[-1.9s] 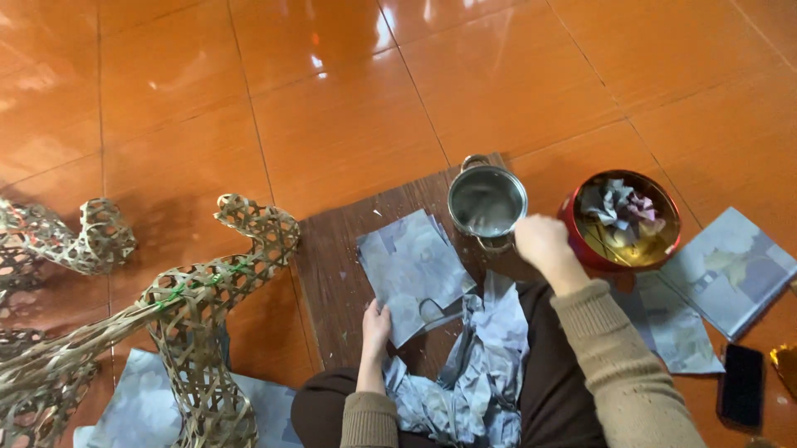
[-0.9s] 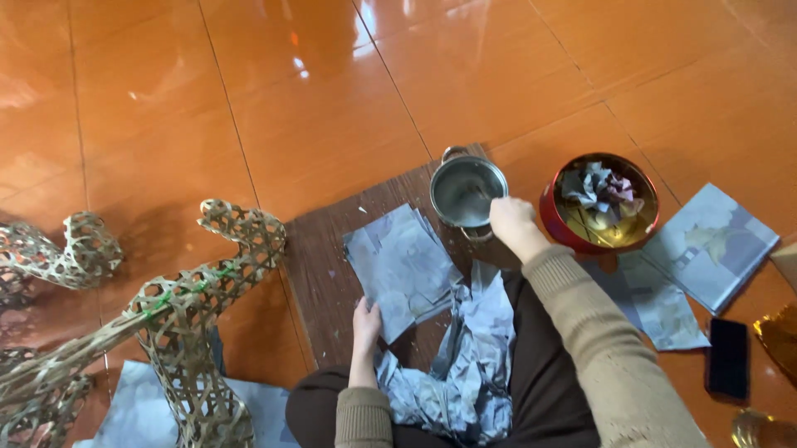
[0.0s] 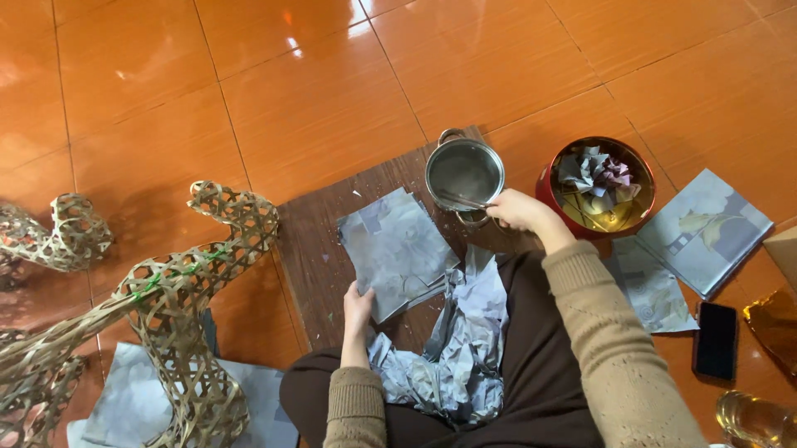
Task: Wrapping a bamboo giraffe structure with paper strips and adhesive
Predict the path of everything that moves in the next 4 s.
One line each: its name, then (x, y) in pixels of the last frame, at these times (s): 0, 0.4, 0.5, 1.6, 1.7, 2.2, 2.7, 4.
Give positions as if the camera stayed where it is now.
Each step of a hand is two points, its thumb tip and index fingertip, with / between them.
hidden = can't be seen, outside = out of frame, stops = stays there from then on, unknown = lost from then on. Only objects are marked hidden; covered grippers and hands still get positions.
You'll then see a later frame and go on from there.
pair of glue chopsticks: (471, 203) (462, 226) (458, 227) (427, 257) (410, 250) (440, 291) (437, 284) (405, 211)
right hand: (491, 214)/(490, 221) (475, 253)/(467, 248) (471, 257)/(463, 251) (461, 285)/(445, 268) (441, 281)/(426, 262) (477, 328)/(463, 306) (460, 317)/(454, 309) (418, 237)/(416, 226)

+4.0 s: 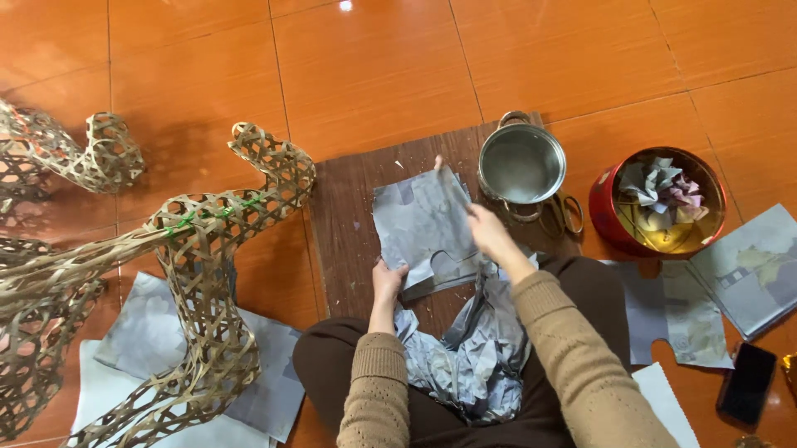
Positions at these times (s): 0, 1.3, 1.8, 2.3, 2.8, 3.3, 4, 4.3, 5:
pair of glue chopsticks: (457, 190) (418, 285) (431, 303) (444, 263) (513, 186) (433, 268) (412, 262) (428, 245) (454, 211)
left hand: (410, 263)/(396, 255) (395, 261)/(398, 260) (398, 258)/(398, 259) (397, 260)/(396, 260) (406, 265)/(400, 256) (400, 261)/(395, 254) (393, 258)/(394, 256) stops
right hand: (467, 220)/(465, 208) (448, 322)/(436, 297) (460, 339)/(453, 323) (470, 292)/(465, 288) (523, 203)/(523, 204) (470, 293)/(451, 274) (457, 295)/(433, 272) (460, 287)/(446, 258) (473, 242)/(472, 231)

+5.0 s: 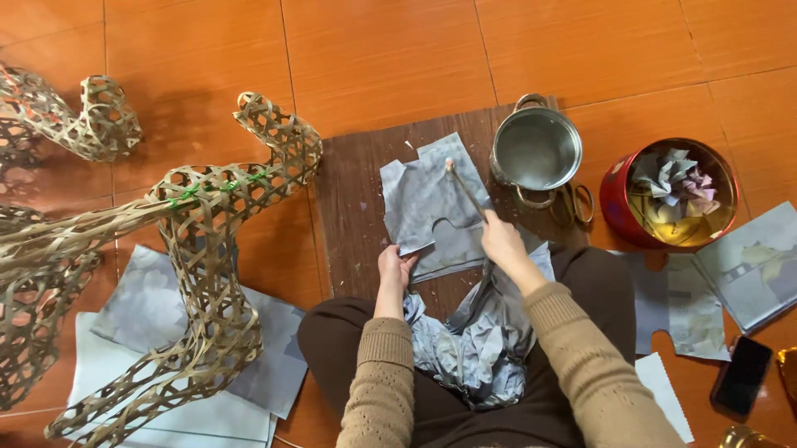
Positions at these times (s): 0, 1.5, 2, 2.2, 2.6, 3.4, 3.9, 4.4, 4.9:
woven bamboo giraffe frame: (199, 236) hidden hidden hidden hidden (190, 251) (320, 270) (304, 283) (317, 277)
notched grey paper sheet: (432, 195) (440, 185) (439, 187) (440, 188) (447, 196) (513, 214) (500, 203) (343, 254) (360, 255)
pair of glue chopsticks: (468, 193) (577, 162) (592, 141) stops
steel glue pot: (537, 149) (560, 133) (548, 141) stops
left hand: (399, 242)/(401, 240) (418, 237)/(415, 233) (415, 241)/(411, 235) (419, 237)/(415, 229) (438, 230)/(426, 212) (135, 213)/(125, 206) (375, 318)/(362, 298) (246, 298)/(260, 263) (301, 253)/(298, 263)
right hand: (485, 226)/(484, 215) (582, 189)/(612, 169) (541, 212)/(541, 199) (538, 216)/(558, 198) (496, 222)/(461, 216) (534, 194)/(491, 196) (486, 257)/(480, 272) (344, 325)/(322, 275) (378, 225)/(377, 198)

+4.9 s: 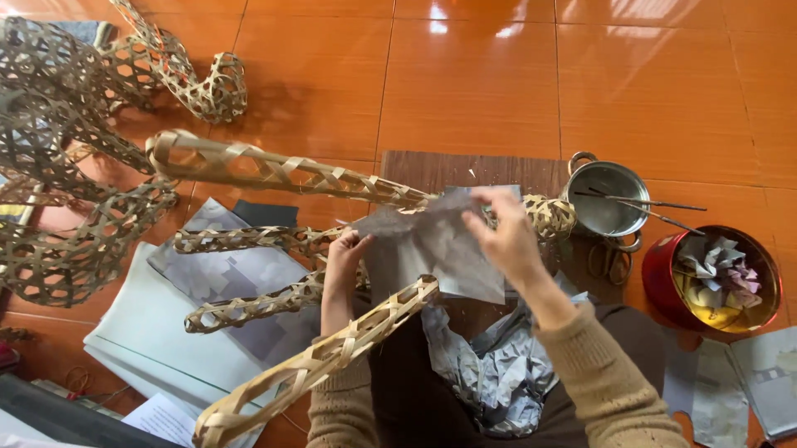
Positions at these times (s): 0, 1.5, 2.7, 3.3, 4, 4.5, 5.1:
woven bamboo giraffe frame: (380, 259) (376, 252) (385, 248) (385, 241) (377, 230) (378, 233) (376, 237)
notched grey paper sheet: (430, 246) (411, 245) (441, 229) (417, 227) (414, 190) (414, 194) (409, 199)
left hand: (373, 235)/(368, 243) (391, 223)/(369, 195) (423, 222)/(423, 204) (402, 196)/(402, 213) (421, 241)/(425, 220) (457, 250)/(433, 222) (427, 260)/(429, 259)
right hand: (460, 220)/(464, 198) (432, 269)/(434, 230) (437, 253)/(429, 208) (425, 246)/(430, 207) (433, 176)/(436, 155) stops

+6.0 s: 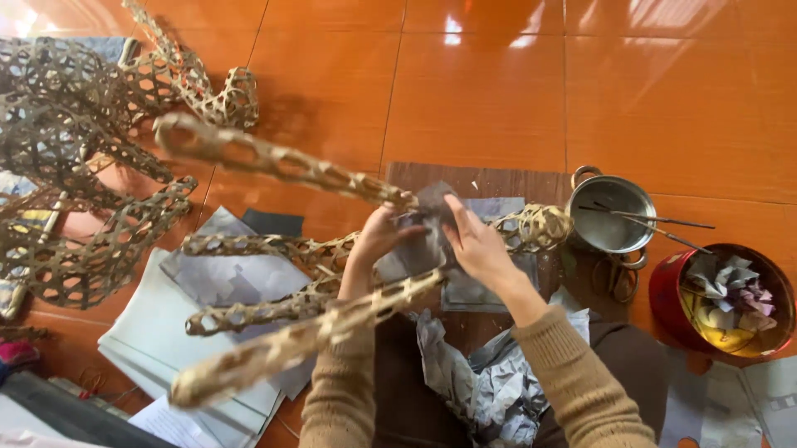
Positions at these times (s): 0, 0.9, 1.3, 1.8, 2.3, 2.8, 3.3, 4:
woven bamboo giraffe frame: (386, 255) (394, 254) (399, 255) (402, 256) (411, 248) (410, 319) (414, 343) (420, 342)
notched grey paper sheet: (423, 239) (452, 255) (453, 260) (468, 259) (450, 240) (425, 298) (426, 316) (429, 304)
left hand: (428, 230)/(420, 205) (457, 228)/(449, 221) (460, 230)/(458, 196) (465, 226)/(467, 213) (438, 185)/(431, 181) (378, 264)/(401, 222) (387, 299)/(409, 245) (401, 274)/(418, 239)
right hand: (443, 230)/(441, 199) (457, 212)/(466, 222) (454, 241)/(453, 212) (488, 194)/(465, 204) (497, 286)/(496, 263) (469, 337)/(478, 318) (483, 320)/(485, 314) (483, 326)/(478, 307)

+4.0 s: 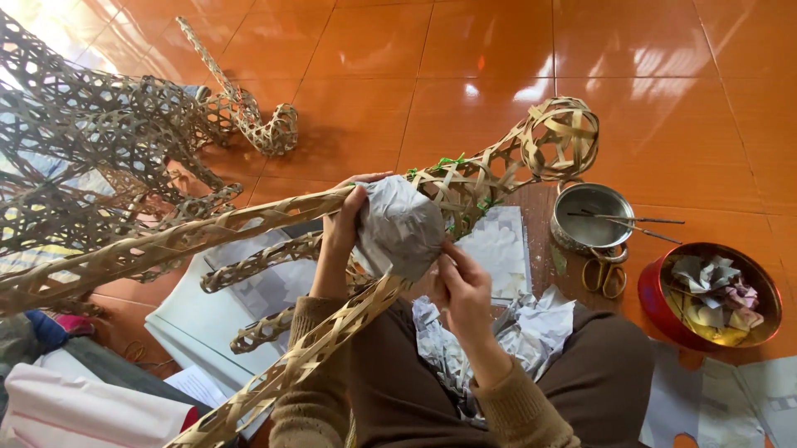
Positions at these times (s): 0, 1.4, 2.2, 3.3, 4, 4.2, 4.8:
woven bamboo giraffe frame: (386, 243) (409, 215) (416, 228) (359, 161) (404, 195) (391, 158) (385, 151)
notched grey paper sheet: (398, 228) (412, 170) (414, 181) (313, 142) (375, 185) (369, 153) (365, 144)
left hand: (371, 184)/(388, 172) (364, 146)/(383, 155) (361, 163)/(383, 170) (292, 130)/(316, 132) (344, 189)/(367, 187) (354, 215)/(363, 213) (456, 275)/(446, 262)
right hand: (445, 259)/(441, 244) (416, 229)/(443, 236) (448, 225)/(492, 188) (473, 300)/(457, 272) (431, 251)/(433, 249) (412, 213)/(417, 211) (494, 269)/(490, 261)

